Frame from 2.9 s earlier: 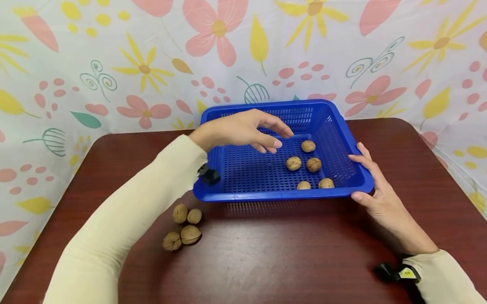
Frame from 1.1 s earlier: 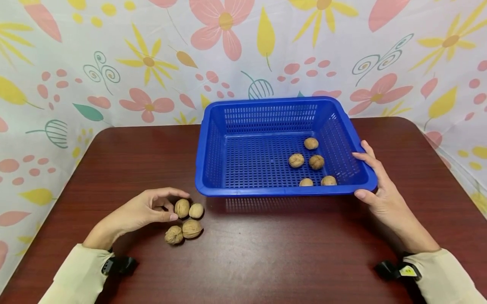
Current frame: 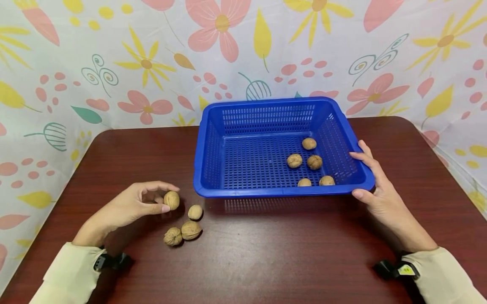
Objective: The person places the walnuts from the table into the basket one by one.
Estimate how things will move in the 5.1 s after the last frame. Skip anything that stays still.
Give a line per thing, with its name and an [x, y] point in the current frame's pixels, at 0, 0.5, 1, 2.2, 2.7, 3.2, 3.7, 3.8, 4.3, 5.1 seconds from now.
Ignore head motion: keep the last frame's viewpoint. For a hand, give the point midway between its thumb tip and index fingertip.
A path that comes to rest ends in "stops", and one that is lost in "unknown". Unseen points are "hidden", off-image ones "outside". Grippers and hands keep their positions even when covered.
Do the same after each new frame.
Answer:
oval tan walnut: [171, 200] [173, 169] [224, 135] [290, 134] [293, 142] stops
left hand: [182, 200] [184, 169] [235, 136] [300, 134] [303, 142] [304, 143] [301, 134] [301, 130] [291, 134] [194, 199]

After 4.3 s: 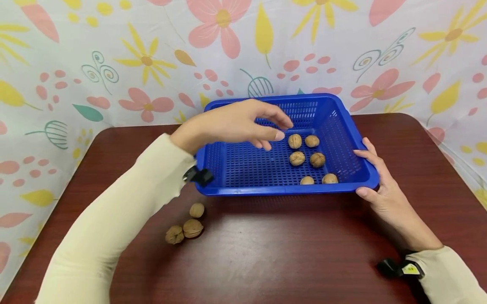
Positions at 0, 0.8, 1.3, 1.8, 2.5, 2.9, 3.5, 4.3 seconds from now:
rough brown walnut: [174, 235] [174, 235] [174, 235] [178, 233] [162, 188] [217, 151] [279, 147] [278, 174]
left hand: [294, 132] [195, 198] [182, 224] [190, 233] [179, 188] [230, 153] [290, 147] [288, 174]

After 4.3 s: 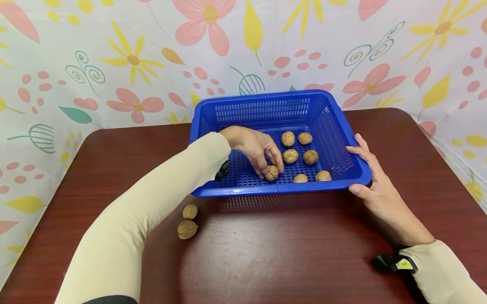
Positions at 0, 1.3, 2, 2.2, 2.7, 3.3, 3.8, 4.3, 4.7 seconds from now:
large elongated walnut: [187, 229] [187, 229] [187, 229] [187, 229] [187, 229] [184, 232] [180, 232] [170, 219] [193, 182]
left hand: [281, 172] [271, 150] [181, 202] [179, 218] [193, 236] [194, 237] [190, 235] [177, 221] [203, 183]

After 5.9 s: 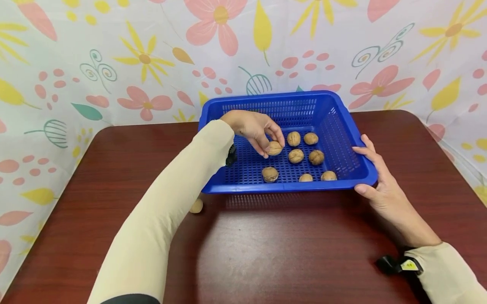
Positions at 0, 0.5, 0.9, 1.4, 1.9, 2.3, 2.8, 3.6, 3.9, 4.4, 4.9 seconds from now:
small pale walnut: [196, 206] [196, 206] [196, 206] [196, 206] [196, 206] [196, 206] [196, 206] [194, 211] [192, 213] [186, 208] [160, 173]
left hand: [285, 148] [284, 154] [285, 152] [279, 130] [227, 154] [194, 184] [197, 204] [206, 214] [205, 216] [197, 212] [175, 176]

